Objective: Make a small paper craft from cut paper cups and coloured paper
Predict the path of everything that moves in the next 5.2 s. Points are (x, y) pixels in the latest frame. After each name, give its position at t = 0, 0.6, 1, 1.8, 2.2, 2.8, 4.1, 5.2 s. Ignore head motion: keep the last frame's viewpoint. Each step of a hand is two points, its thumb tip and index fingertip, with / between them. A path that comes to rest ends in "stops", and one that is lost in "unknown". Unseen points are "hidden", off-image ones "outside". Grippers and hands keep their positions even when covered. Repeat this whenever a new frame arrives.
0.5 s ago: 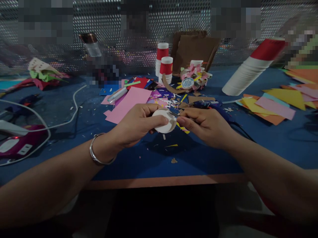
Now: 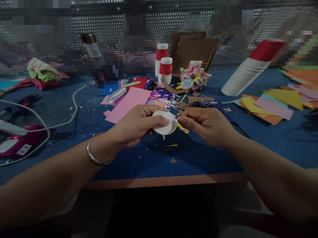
white paper cup base (larger): (164, 124) (166, 126) (168, 133) (168, 118) (173, 124) (167, 109) (166, 111) (166, 114)
white paper cup base (smaller): (162, 122) (164, 125) (166, 132) hidden hidden hidden hidden hidden
small dark thread snips: (179, 118) (181, 110) (182, 113) (188, 111) (190, 111) (185, 109) (179, 117) (181, 117)
left hand: (171, 123)/(168, 124) (173, 125)/(170, 126) (179, 134)/(172, 134) (173, 120)/(171, 120) (177, 119)/(172, 118) (175, 121)/(170, 100) (173, 121)/(169, 103) (171, 125)/(164, 106)
right hand: (176, 118)/(186, 129) (179, 110)/(187, 122) (173, 124)/(178, 126) (173, 119)/(183, 121) (176, 118)/(185, 121) (179, 116)/(177, 112) (174, 123)/(179, 121) (174, 120)/(178, 124)

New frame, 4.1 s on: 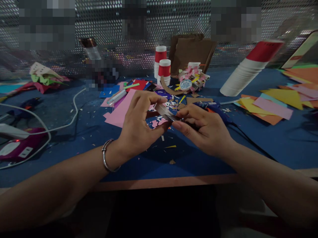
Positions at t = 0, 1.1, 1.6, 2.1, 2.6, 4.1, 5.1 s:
white paper cup base (larger): (164, 113) (165, 115) (164, 116) (169, 122) (162, 111) (170, 123) (165, 117)
small dark thread snips: (177, 118) (179, 118) (181, 110) (183, 113) (189, 112) (186, 115) (192, 103)
left hand: (171, 123)/(167, 105) (170, 126)/(162, 108) (168, 128)/(167, 108) (173, 133)/(173, 114) (171, 124)/(164, 108) (172, 131)/(173, 121) (169, 124)/(165, 112)
right hand: (172, 124)/(177, 123) (172, 121)/(176, 125) (172, 119)/(180, 117) (171, 125)/(176, 124) (174, 120)/(179, 122) (174, 124)/(178, 126) (182, 111)/(187, 117)

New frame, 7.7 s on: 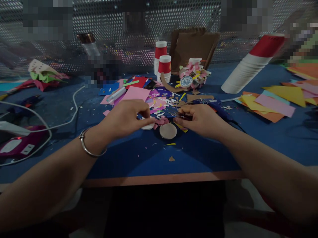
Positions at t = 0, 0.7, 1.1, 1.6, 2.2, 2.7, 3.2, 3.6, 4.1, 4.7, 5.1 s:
small dark thread snips: (184, 116) (185, 118) (189, 120) (187, 122) (188, 126) (193, 129) (193, 129) (193, 129) (193, 125) (194, 121) (195, 121)
small brown cardboard piece: hidden hidden hidden hidden hidden hidden (182, 104) (183, 104) (176, 109) (156, 112) (155, 108)
left hand: (157, 117)/(146, 118) (138, 103)/(140, 103) (130, 106)/(120, 95) (134, 109)/(127, 92) (142, 112)/(139, 104) (156, 104)/(155, 103) (181, 107)/(180, 103) (178, 106)/(178, 102) (178, 115)/(167, 111) (160, 111)/(159, 106) (161, 113)/(157, 111)
right hand: (174, 120)/(184, 122) (182, 121)/(184, 120) (185, 121)/(187, 118) (185, 123)/(188, 119) (184, 124)/(188, 120) (210, 103)/(218, 105) (214, 104)/(221, 105) (202, 105)/(207, 105) (179, 114)/(185, 120) (184, 120)/(191, 122) (188, 124)/(192, 126)

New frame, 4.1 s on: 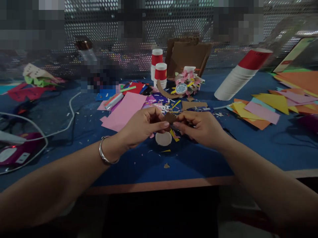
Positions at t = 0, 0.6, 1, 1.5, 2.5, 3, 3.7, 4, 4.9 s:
small dark thread snips: (188, 131) (188, 127) (189, 128) (176, 122) (174, 112) (174, 114) (171, 121) stops
small brown cardboard piece: (170, 119) (151, 122) (151, 118) (159, 119) (153, 118) (154, 116) (160, 122) (163, 125) (164, 124)
left hand: (172, 125)/(163, 121) (155, 121)/(154, 116) (156, 123)/(152, 121) (166, 125)/(164, 122) (161, 123)/(158, 122) (160, 121)/(160, 121) (166, 123)/(164, 132) (171, 128)/(168, 135) (170, 125)/(167, 130)
right hand: (174, 124)/(179, 129) (179, 128)/(185, 129) (183, 132)/(187, 133) (173, 129)/(178, 131) (175, 117)/(178, 130) (174, 120)/(174, 127) (171, 123)/(171, 132) (171, 125)/(174, 135) (170, 123)/(180, 134)

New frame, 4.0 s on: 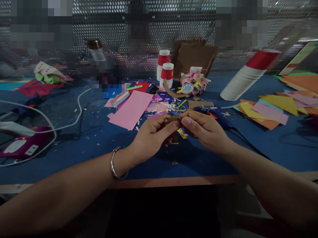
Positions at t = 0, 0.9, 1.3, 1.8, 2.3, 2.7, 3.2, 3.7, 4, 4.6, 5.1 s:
small dark thread snips: (179, 118) (181, 116) (179, 114) (178, 112) (189, 118) (190, 117) (189, 116) (186, 118) (190, 119) (185, 112) (179, 117)
small brown cardboard piece: (173, 120) (174, 118) (171, 116) (173, 115) (172, 124) (172, 124) (169, 122) (171, 129) (172, 127) (170, 122) (171, 124)
left hand: (182, 122)/(178, 130) (181, 119)/(177, 125) (178, 118)/(171, 125) (180, 118)/(173, 124) (181, 128)/(173, 130) (180, 130)/(173, 129) (176, 126)/(174, 127) (179, 114)/(174, 132) (181, 120)/(173, 127) (175, 120)/(171, 120) (177, 115)/(170, 120)
right hand: (182, 119)/(183, 130) (182, 116)/(190, 129) (183, 114)/(189, 128) (183, 113)/(189, 127) (175, 122)/(183, 123) (176, 123)/(181, 123) (175, 126)/(177, 123) (174, 125)/(179, 124) (176, 124)/(181, 125) (187, 112)/(186, 124) (181, 118)/(182, 128)

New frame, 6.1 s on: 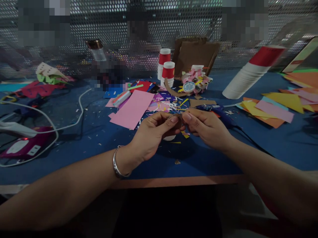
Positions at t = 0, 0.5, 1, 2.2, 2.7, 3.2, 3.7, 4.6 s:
small dark thread snips: (180, 114) (180, 115) (181, 117) (186, 117) (184, 124) (185, 114) (197, 110) (182, 123)
small brown cardboard piece: (176, 122) (176, 122) (177, 125) (175, 122) (175, 124) (179, 137) (175, 123) (172, 124)
left hand: (182, 117)/(176, 121) (181, 116)/(173, 121) (179, 119)/(175, 122) (182, 120)/(177, 123) (179, 127)/(177, 132) (187, 141)/(181, 143) (181, 124)/(178, 134) (186, 125)/(175, 137)
right hand: (183, 115)/(185, 129) (181, 116)/(183, 130) (179, 117)/(187, 132) (176, 122)/(181, 125) (183, 129)/(184, 133) (187, 124)/(189, 128) (180, 113)/(192, 120) (177, 126)/(184, 134)

